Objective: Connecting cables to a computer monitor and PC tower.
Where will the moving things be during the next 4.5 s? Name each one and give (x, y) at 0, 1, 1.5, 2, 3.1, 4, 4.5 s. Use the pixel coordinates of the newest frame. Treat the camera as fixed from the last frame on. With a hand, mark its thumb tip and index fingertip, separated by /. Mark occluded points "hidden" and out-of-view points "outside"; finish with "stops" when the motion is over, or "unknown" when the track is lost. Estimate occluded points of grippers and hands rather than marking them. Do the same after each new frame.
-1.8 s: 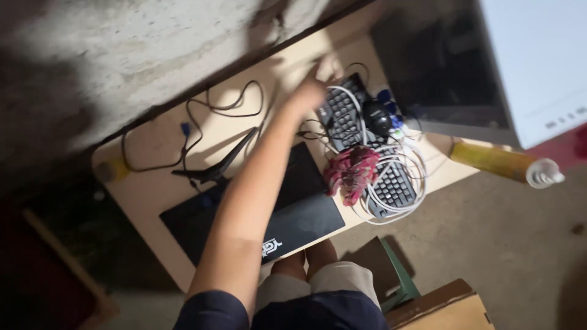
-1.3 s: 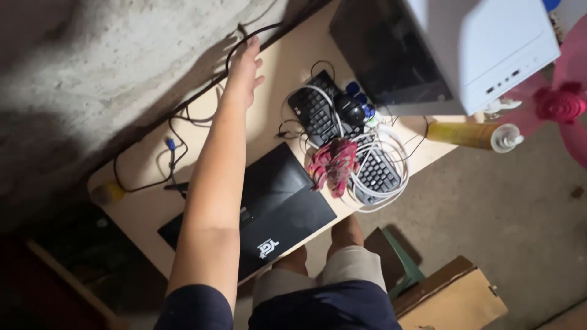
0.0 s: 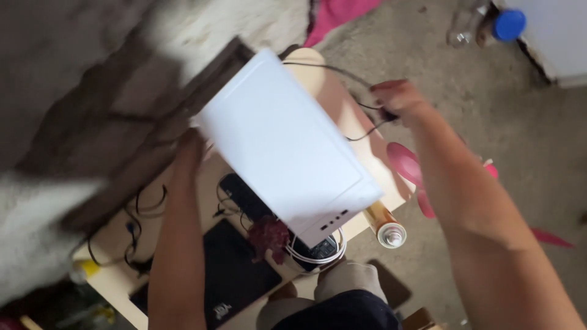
black VGA cable with blue plugs: (133, 225) (133, 225) (133, 225) (133, 225) (116, 237) outside (15, 293)
black power cord: (335, 70) (310, 66) (246, 133) stops
left hand: (199, 131)/(208, 133) (347, 130)/(350, 115) (175, 214)/(174, 202) (127, 290)/(130, 284) (141, 231)/(135, 225) outside/(57, 322) outside
right hand: (375, 93)/(372, 91) (342, 87)/(344, 82) (296, 215)/(285, 204) (218, 246)/(215, 238) (177, 197)/(182, 187) (167, 206)/(155, 207) (135, 237)/(142, 231)

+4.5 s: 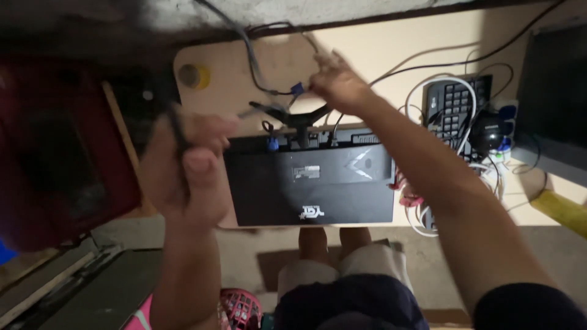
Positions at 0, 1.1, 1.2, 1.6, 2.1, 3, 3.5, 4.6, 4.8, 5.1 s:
black computer monitor: (307, 177) (307, 177) (307, 177) (307, 177) (307, 177) (312, 173) (314, 173) (305, 172) (299, 150) (291, 115)
black VGA cable with blue plugs: (249, 60) (469, 108) (429, 105) (403, 101) (402, 100) (400, 103) (402, 104) (412, 87) (414, 76) (421, 68)
left hand: (200, 161)/(221, 133) (317, 61)/(310, 50) (280, 91)/(276, 94) (234, 195)/(234, 198) (301, 170)/(301, 169) (238, 200)/(238, 203) (243, 200)/(245, 210) (178, 199)/(185, 184) (146, 168)/(153, 151) (116, 117)/(137, 118)
right hand: (310, 92)/(314, 91) outside (543, 184)/(543, 164) (410, 196)/(410, 195) (383, 173)/(390, 161) (405, 186)/(406, 183) (401, 195)/(415, 185) (452, 180)/(441, 163) (469, 149)/(450, 127) (466, 89)/(459, 116)

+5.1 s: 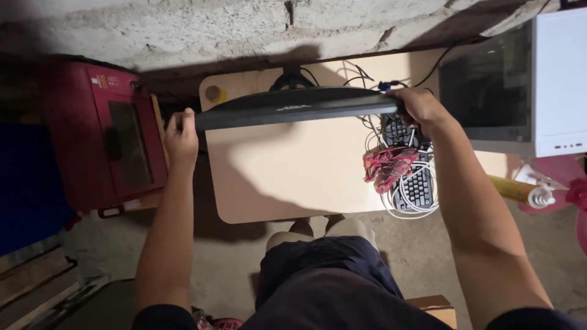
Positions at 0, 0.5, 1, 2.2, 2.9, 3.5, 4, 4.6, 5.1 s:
black computer monitor: (293, 108) (297, 98) (305, 85) (311, 102) (304, 96) (300, 60) (279, 73) (294, 66) (305, 61)
black VGA cable with blue plugs: (365, 80) (372, 76) (378, 60) (380, 47) (379, 44) (379, 45) (381, 77) (386, 84) (383, 90)
left hand: (186, 109)/(192, 116) (181, 105)/(191, 116) (179, 102)/(190, 111) (272, 90)/(272, 92) (282, 82)/(287, 77) (185, 72)/(186, 67) (141, 94)/(153, 84) (167, 85)/(172, 77) (176, 72)/(189, 65)
right hand: (392, 91)/(393, 108) (384, 107)/(386, 95) (385, 100)/(390, 83) (382, 92)/(386, 77) (381, 81)/(386, 68) (381, 57)/(392, 63) (405, 44)/(394, 64) (420, 34)/(402, 29) (435, 33)/(417, 25)

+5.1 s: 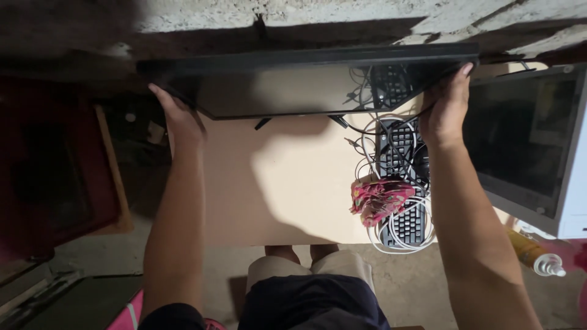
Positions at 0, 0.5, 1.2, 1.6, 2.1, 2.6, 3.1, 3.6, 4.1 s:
black computer monitor: (310, 84) (317, 84) (316, 74) stops
black VGA cable with blue plugs: (399, 124) (402, 125) (475, 200) (376, 244) (427, 328) outside outside (400, 203) (416, 164)
left hand: (151, 89)/(169, 72) (157, 92)/(165, 76) (310, 175)/(315, 177) (380, 198)/(391, 202) outside (350, 263)/(356, 260) (465, 145)/(454, 162) (437, 179)/(438, 168) (451, 148)/(428, 160)
right hand: (472, 68)/(450, 51) (477, 70)/(455, 54) (504, 203)/(454, 193) (434, 265)/(398, 257) (471, 288)/(434, 259) outside outside (418, 195)/(426, 180) (423, 192)/(416, 195)

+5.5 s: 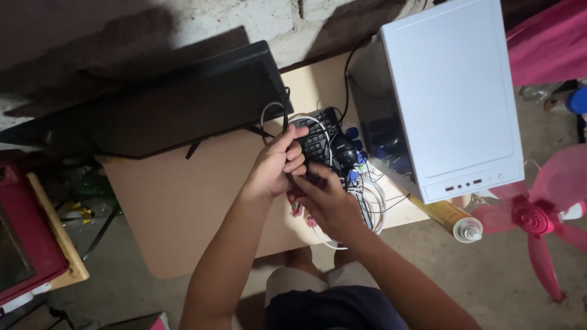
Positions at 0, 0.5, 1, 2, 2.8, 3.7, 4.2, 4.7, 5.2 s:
black VGA cable with blue plugs: (284, 138) (301, 149) (314, 125) (333, 97) (333, 90) (318, 115) (320, 122) (319, 128) (330, 101)
left hand: (284, 122)/(304, 127) (286, 121)/(297, 133) (312, 130)/(304, 112) (308, 104)/(313, 115) (312, 96)/(320, 117) (307, 98)/(304, 137) (319, 97)/(311, 126) (311, 93)/(311, 112) (301, 97)/(300, 105)
right hand: (301, 200)/(297, 177) (323, 196)/(330, 174) (331, 144)/(330, 138) (349, 124)/(336, 118) (349, 144)/(344, 134) (357, 142)/(351, 127) (344, 105)/(335, 120) (344, 165)/(350, 170) (348, 144)/(361, 153)

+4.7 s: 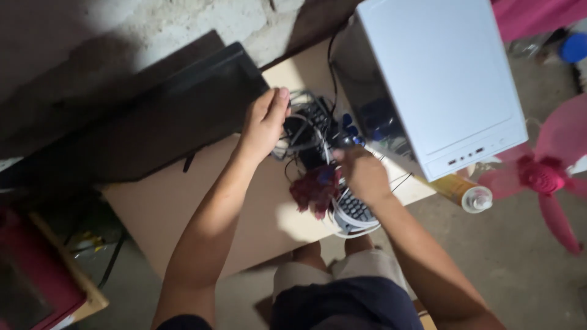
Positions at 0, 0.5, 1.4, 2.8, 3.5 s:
black VGA cable with blue plugs: (301, 124) (304, 96) (298, 108) (311, 99) (337, 130)
left hand: (284, 91)/(289, 110) (272, 99)/(275, 105) (258, 73)/(272, 98) (281, 101)/(293, 111) (314, 114)/(317, 114)
right hand: (336, 156)/(343, 159) (331, 135)/(346, 142) (327, 145)/(321, 148) (324, 121)/(313, 106) (357, 184)/(354, 173)

